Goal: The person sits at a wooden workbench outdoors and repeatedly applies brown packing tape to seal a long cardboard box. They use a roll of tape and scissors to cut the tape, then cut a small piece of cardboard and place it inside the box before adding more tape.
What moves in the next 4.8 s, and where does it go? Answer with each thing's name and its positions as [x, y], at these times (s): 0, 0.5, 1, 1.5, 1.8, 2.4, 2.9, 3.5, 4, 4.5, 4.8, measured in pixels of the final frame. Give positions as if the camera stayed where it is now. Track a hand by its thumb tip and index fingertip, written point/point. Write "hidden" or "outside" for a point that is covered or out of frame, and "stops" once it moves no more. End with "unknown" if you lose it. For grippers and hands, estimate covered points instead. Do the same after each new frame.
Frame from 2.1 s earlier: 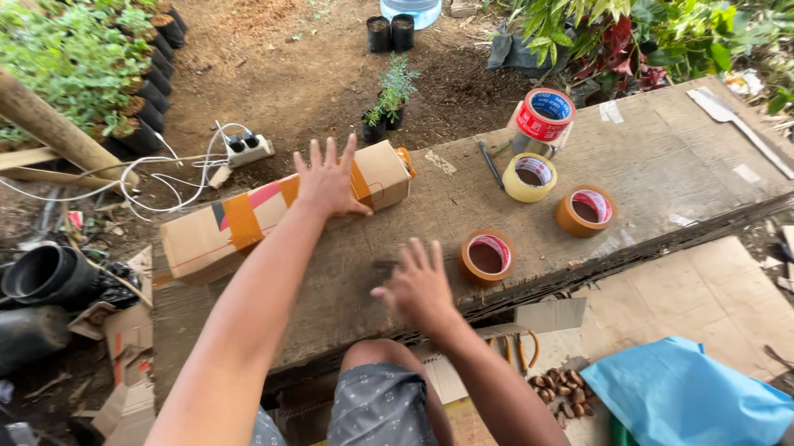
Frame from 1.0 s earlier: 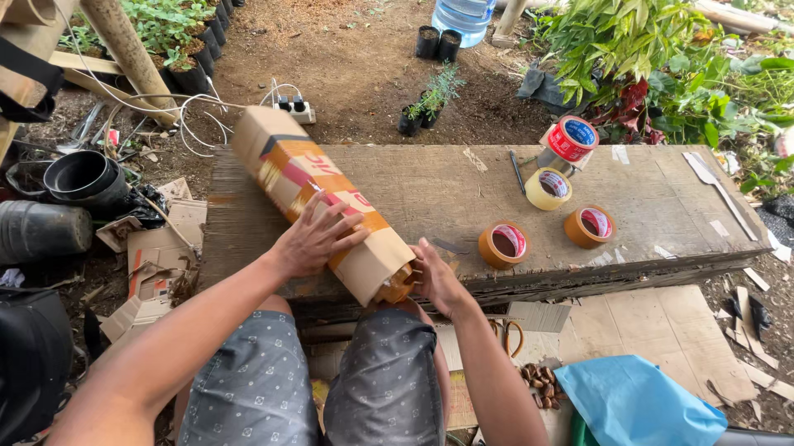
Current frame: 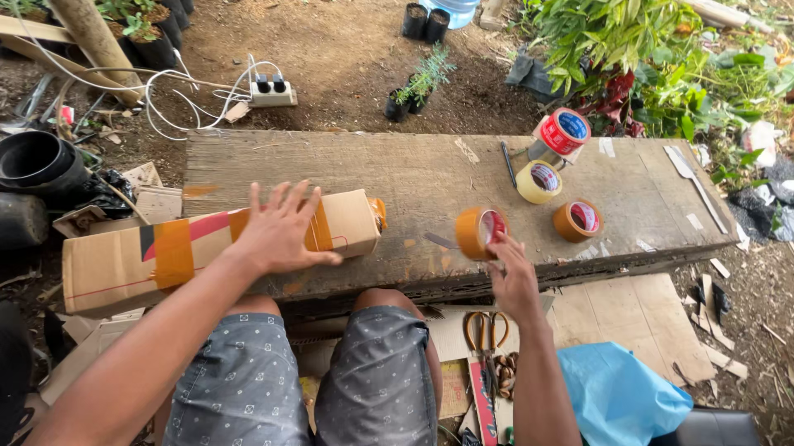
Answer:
long cardboard box with brown tape bands: [223, 249] [232, 246] [232, 246] [232, 246] [232, 246] [230, 247] [224, 255] [231, 254] [238, 236] [228, 240] [229, 241]
brown packing tape roll: [480, 234] [384, 326] [381, 318] [384, 296] [379, 291] [372, 267] [377, 256] [373, 263] stops
left hand: [338, 262]/[324, 184] [348, 307]/[372, 297] [350, 309]/[362, 293] [354, 287]/[353, 280] [360, 276]/[366, 260] [359, 167]/[370, 145] [359, 173]/[372, 150] [337, 257]/[356, 188] [338, 237]/[357, 169] stops
right hand: [484, 265]/[482, 246] [431, 345]/[408, 322] [421, 343]/[402, 320] [381, 314]/[385, 301] [371, 301]/[384, 301] [372, 254]/[365, 265] [379, 245]/[370, 256] [384, 249]/[369, 260] [383, 250]/[368, 263] [370, 229]/[381, 219] [360, 228]/[360, 226]

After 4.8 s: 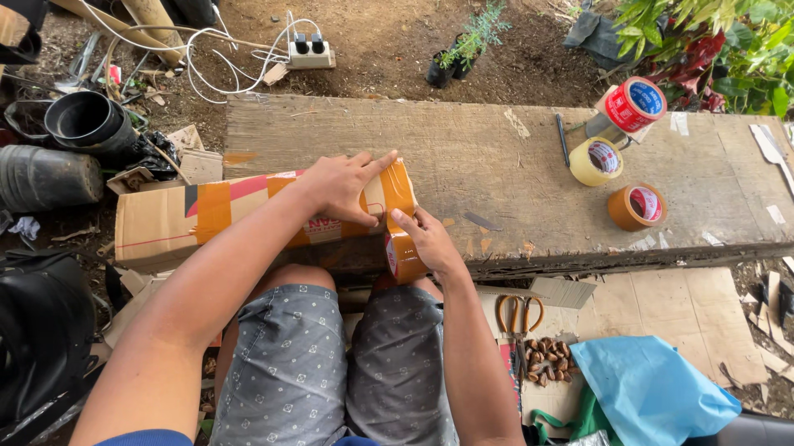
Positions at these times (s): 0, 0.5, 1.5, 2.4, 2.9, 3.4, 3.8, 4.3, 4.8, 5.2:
long cardboard box with brown tape bands: [263, 214] [263, 209] [279, 167] [282, 171] [280, 183] [296, 161] [293, 154] [295, 161] [289, 168] [299, 139]
brown packing tape roll: [407, 255] [404, 249] [411, 203] [399, 266] [408, 255] [420, 181] [413, 230] [411, 251] [424, 231] [437, 168]
left hand: [373, 226]/[395, 149] [368, 207]/[388, 140] [374, 215]/[388, 141] [386, 217]/[394, 143] [394, 202]/[396, 154] [395, 206]/[397, 137] [402, 195]/[401, 130] [398, 201]/[404, 136] [410, 184]/[403, 141] [400, 200]/[407, 128]
right hand: [397, 211]/[396, 207] [410, 233]/[396, 241] [422, 195]/[413, 198] [415, 247]/[400, 257] [415, 243]/[410, 242] [439, 162]/[422, 168] [432, 211]/[416, 221] [425, 228]/[411, 241] [439, 221]/[426, 216] [455, 141]/[441, 154]

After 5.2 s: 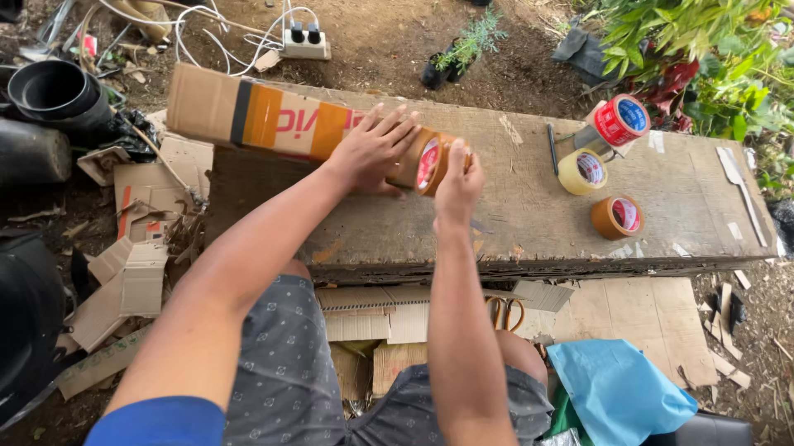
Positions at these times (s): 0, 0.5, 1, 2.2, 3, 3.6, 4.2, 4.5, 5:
brown packing tape roll: [440, 166] [421, 205] [410, 218] [414, 229] [413, 222] [315, 286] [270, 254] [269, 234] [258, 210]
small dark cutter blade: [479, 227] [479, 227] [479, 227] [460, 195] [449, 208] stops
left hand: [400, 196]/[412, 127] [409, 175]/[408, 111] [408, 170]/[444, 157] [425, 237]/[407, 160] [422, 233]/[417, 198] [342, 295]/[335, 257] [276, 287]/[289, 226] [283, 249]/[295, 202] [284, 253]/[280, 227]
right hand: [460, 142]/[445, 153] [437, 184]/[422, 192] [425, 200]/[419, 204] [466, 200]/[463, 201] [406, 155]/[411, 112] [393, 185]/[404, 109] [473, 231]/[471, 202] [599, 312]/[591, 295] [529, 275]/[526, 264]

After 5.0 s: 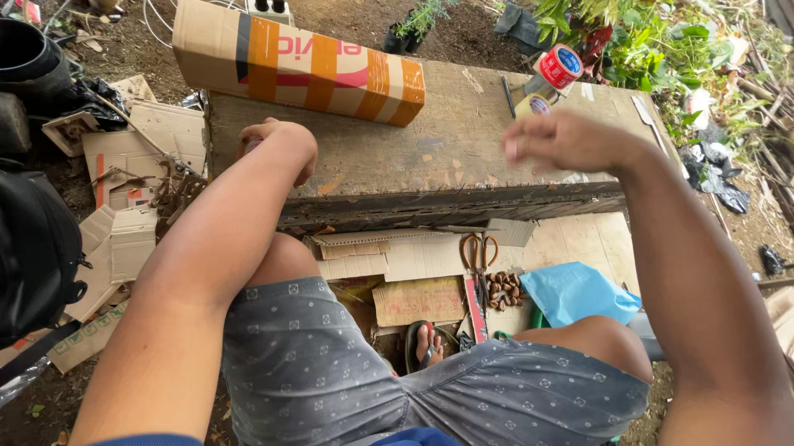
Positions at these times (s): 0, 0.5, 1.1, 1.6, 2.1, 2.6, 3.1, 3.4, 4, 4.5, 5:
long cardboard box with brown tape bands: [300, 67] [300, 67] [298, 76] [329, 88] [384, 83] [365, 84] [368, 82] [369, 84] [369, 86] [368, 87] [367, 93]
brown packing tape roll: [263, 149] [293, 191] [280, 179] [271, 170] [256, 163] stops
left hand: [292, 186]/[284, 167] [303, 205]/[321, 150] [274, 206]/[305, 152] [277, 195]/[299, 143] [399, 161]/[362, 119] [393, 158]/[352, 114] [350, 181]/[348, 183] [380, 203]/[381, 197] [380, 206]/[376, 191] [382, 204]/[377, 189] [369, 213]/[368, 210]
right hand: [516, 155]/[510, 157] [456, 288]/[440, 296] [399, 125]/[397, 44] [399, 144]/[399, 78] [385, 144]/[420, 97] [412, 137]/[402, 135] [417, 145]/[409, 134] [416, 216]/[410, 215] [398, 204]/[396, 190] [397, 188]/[393, 192] [396, 185]/[391, 191]

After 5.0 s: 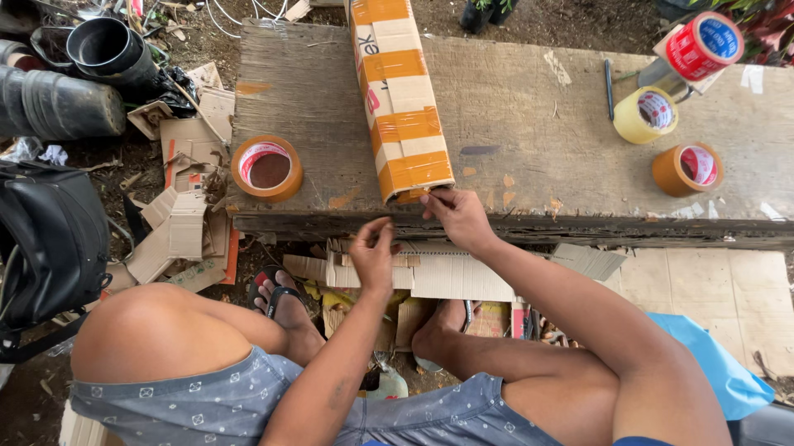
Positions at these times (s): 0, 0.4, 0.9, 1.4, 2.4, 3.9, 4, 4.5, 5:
long cardboard box with brown tape bands: [397, 84] [400, 85] [397, 81] [395, 82] [397, 81] [396, 83] [395, 84] [393, 67] [389, 70]
left hand: [390, 224]/[392, 218] [400, 218]/[397, 207] [402, 211]/[395, 195] [398, 204]/[399, 201] [404, 209]/[404, 215] [414, 218]/[396, 226] [422, 219]/[405, 226] [436, 224]/[419, 231] [426, 230]/[412, 236]
right hand: [423, 197]/[420, 200] [425, 192]/[420, 197] [424, 191]/[421, 195] [423, 192]/[421, 194] [424, 192]/[422, 197] [436, 216]/[427, 202] [423, 217]/[432, 184] [428, 231]/[429, 210] [460, 191]/[440, 201]

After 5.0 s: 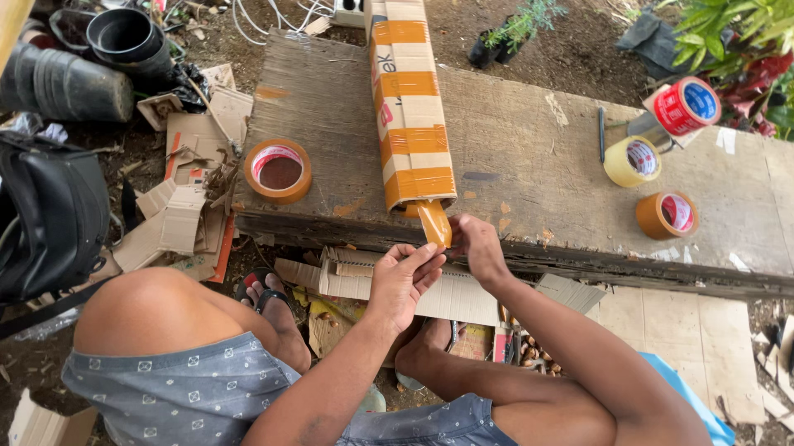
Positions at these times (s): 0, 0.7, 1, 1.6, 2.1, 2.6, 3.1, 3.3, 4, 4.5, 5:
long cardboard box with brown tape bands: [408, 97] [407, 80] [405, 89] [399, 87] [402, 83] [402, 86] [404, 84] [404, 87] [411, 90] [403, 97] [384, 92]
left hand: [428, 248]/[414, 252] [420, 209]/[438, 175] [414, 210]/[436, 183] [411, 207]/[434, 186] [415, 209]/[425, 195] [412, 206]/[412, 197] [408, 208]/[413, 203] [410, 208]/[414, 199] [415, 218]/[416, 168] [415, 158]/[395, 120] [414, 161]/[340, 128]
right hand: [462, 215]/[441, 222] [445, 212]/[439, 222] [453, 201]/[449, 211] [445, 182]/[446, 199] [444, 178]/[442, 176] [430, 177]/[440, 125] [415, 157]/[437, 122] [419, 148]/[436, 126] [441, 150]/[446, 132] [447, 182]/[432, 175] [410, 207]/[425, 165]

